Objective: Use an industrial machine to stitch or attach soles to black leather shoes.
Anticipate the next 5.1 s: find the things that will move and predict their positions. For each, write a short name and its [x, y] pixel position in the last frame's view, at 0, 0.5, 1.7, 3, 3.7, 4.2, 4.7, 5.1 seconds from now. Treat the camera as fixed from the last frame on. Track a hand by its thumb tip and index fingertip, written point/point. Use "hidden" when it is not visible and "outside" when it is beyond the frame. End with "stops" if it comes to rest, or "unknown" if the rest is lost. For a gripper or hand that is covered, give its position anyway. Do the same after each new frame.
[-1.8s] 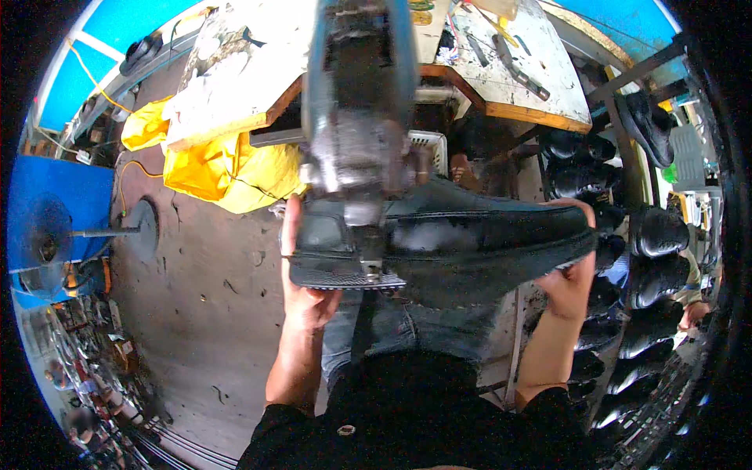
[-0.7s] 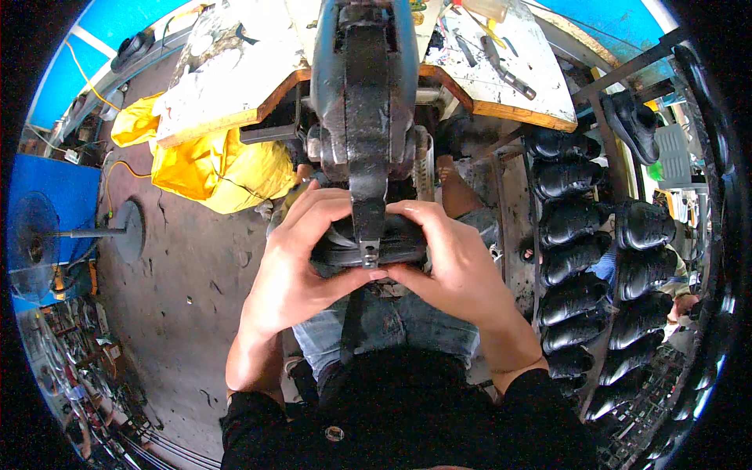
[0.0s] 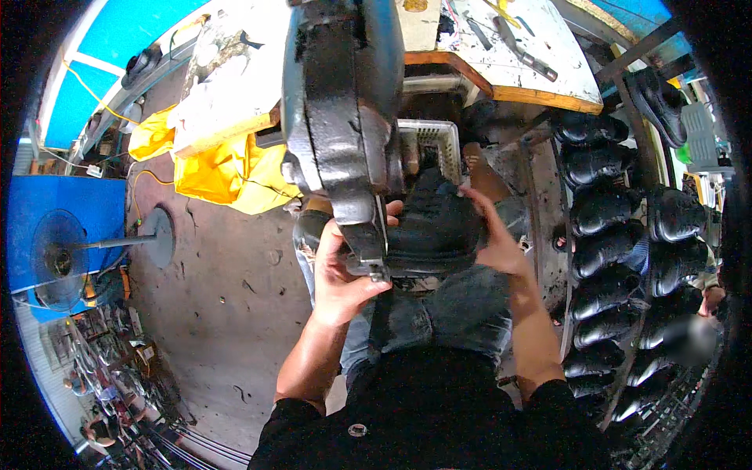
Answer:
black leather shoe: [423, 229] [465, 215] [380, 256] [401, 248] [427, 221] [472, 235] [495, 233] [496, 222]
left hand: [394, 290]/[368, 225] [358, 273]/[350, 220] [378, 294]/[354, 209] [434, 272]/[419, 233] [365, 240]/[364, 211] [393, 271]/[376, 207] [403, 289]/[379, 212] [383, 284]/[368, 208]
right hand: [459, 265]/[466, 187] [545, 247]/[562, 144] [396, 293]/[397, 180] [447, 252]/[452, 182] [515, 223]/[509, 185] [521, 278]/[550, 195] [552, 235]/[580, 182] [569, 214]/[578, 157]

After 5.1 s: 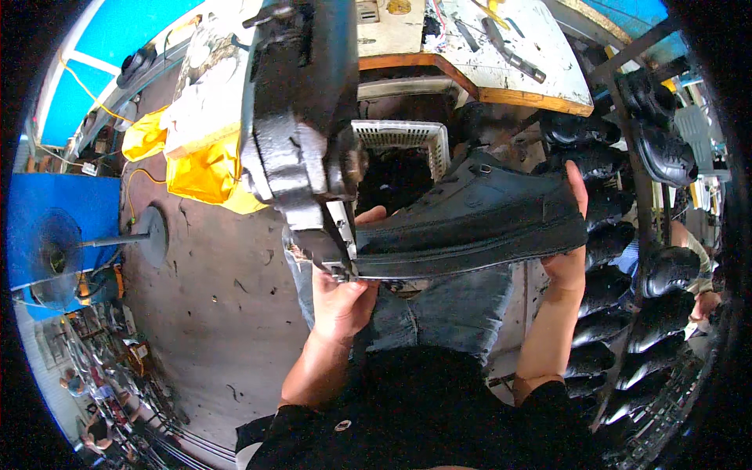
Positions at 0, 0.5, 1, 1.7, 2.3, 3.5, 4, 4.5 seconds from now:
black leather shoe: [476, 223] [442, 219] [349, 232] [360, 240] [386, 233] [308, 236] [462, 305] hidden
left hand: [361, 283]/[349, 209] [328, 266]/[329, 214] [303, 279]/[275, 240] [317, 293]/[270, 229] [329, 295]/[269, 211] [212, 285]/[211, 230] [373, 249]/[388, 228] [408, 227]/[411, 224]
right hand: [553, 216]/[565, 158] [516, 262]/[562, 136] [442, 235]/[456, 162] [418, 264]/[431, 216] [477, 268]/[521, 182] [395, 271]/[427, 199] [497, 368]/[532, 336] [600, 458]/[617, 466]

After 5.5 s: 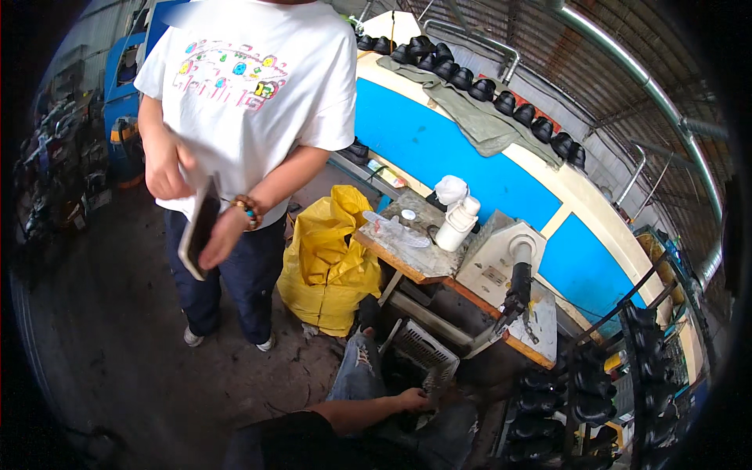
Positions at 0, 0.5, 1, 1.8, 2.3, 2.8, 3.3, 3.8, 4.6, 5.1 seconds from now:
black leather shoe: hidden hidden hidden [486, 379] [495, 358] [462, 344] [457, 336] [472, 347] [465, 368] [489, 365]
left hand: [431, 402]/[429, 398] [430, 399]/[425, 397] [446, 415]/[455, 405] [479, 378]/[472, 330] [470, 356]/[445, 324] [431, 339]/[409, 305] [428, 342]/[406, 293] [466, 359]/[479, 332] [469, 362]/[459, 346] [464, 361]/[457, 338]

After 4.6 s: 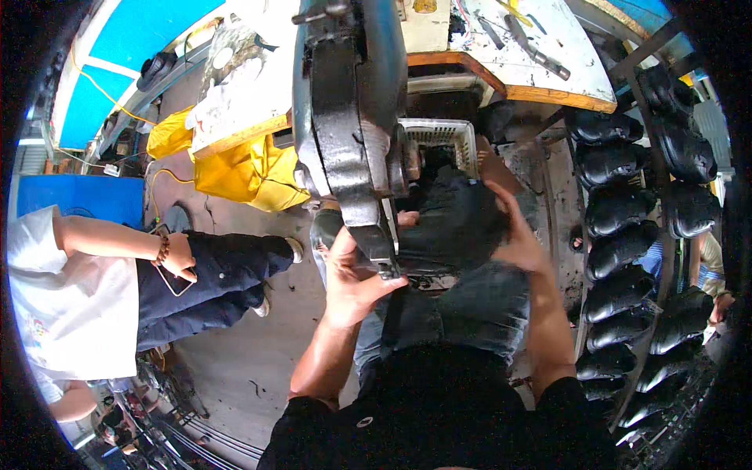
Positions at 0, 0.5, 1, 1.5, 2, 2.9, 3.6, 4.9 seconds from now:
black leather shoe: [444, 223] [480, 216] [488, 218] [370, 236] [405, 257] [465, 228] [581, 392] hidden
left hand: [407, 281]/[390, 222] [399, 277]/[374, 215] [371, 261]/[371, 216] [268, 277]/[259, 239] [395, 286]/[380, 197] [433, 291]/[409, 241] [459, 246]/[478, 246] [485, 290]/[490, 274]
right hand: [483, 260]/[487, 183] [550, 248]/[563, 157] [570, 274]/[619, 152] [455, 286]/[497, 177] [412, 292]/[419, 190] [542, 272]/[549, 216] [565, 443]/[602, 426] unknown

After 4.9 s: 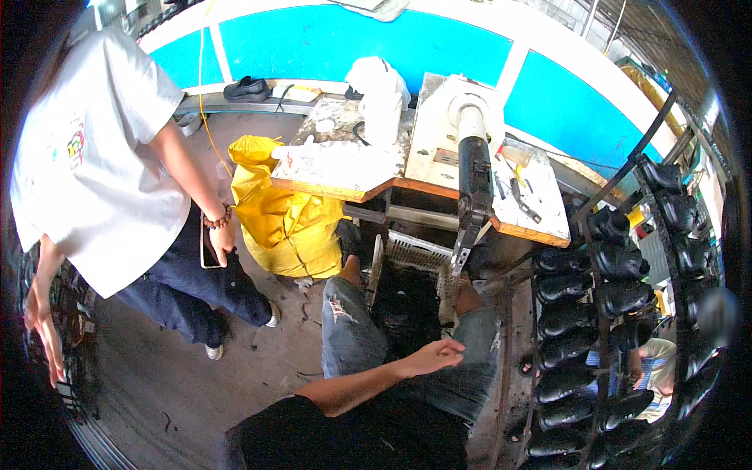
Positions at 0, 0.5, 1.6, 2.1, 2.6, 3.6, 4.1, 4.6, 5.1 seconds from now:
black leather shoe: hidden [472, 306] [478, 280] [423, 272] [431, 273] [434, 294] [473, 277] [455, 276] [420, 259]
left hand: [459, 357]/[463, 350] [432, 314]/[415, 263] [423, 295]/[396, 251] [360, 286]/[336, 245] [430, 299]/[433, 246] [423, 310]/[409, 277] [420, 301]/[412, 275] [364, 290]/[374, 287] [411, 315]/[408, 284]

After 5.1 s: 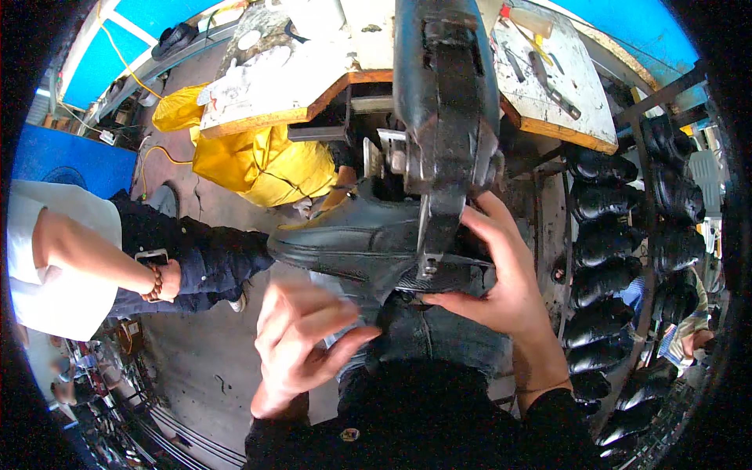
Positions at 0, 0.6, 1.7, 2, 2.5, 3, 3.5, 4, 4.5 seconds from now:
black leather shoe: [376, 243] [422, 248] [403, 258] [412, 249] [417, 251] [429, 248] [444, 254] [482, 248] [388, 259]
left hand: [371, 333]/[350, 303] [422, 302]/[400, 217] [408, 300]/[343, 220] [409, 307]/[374, 238] [412, 309]/[384, 233] [401, 301]/[365, 230] [419, 305]/[387, 238] [426, 303]/[371, 218] [349, 331]/[329, 280]
right hand: [434, 295]/[455, 203] [445, 300]/[485, 210] [417, 303]/[427, 250] [425, 296]/[439, 242] [436, 298]/[445, 246] [484, 295]/[473, 246] [489, 295]/[482, 244] [560, 285]/[548, 226] [480, 252]/[502, 192]

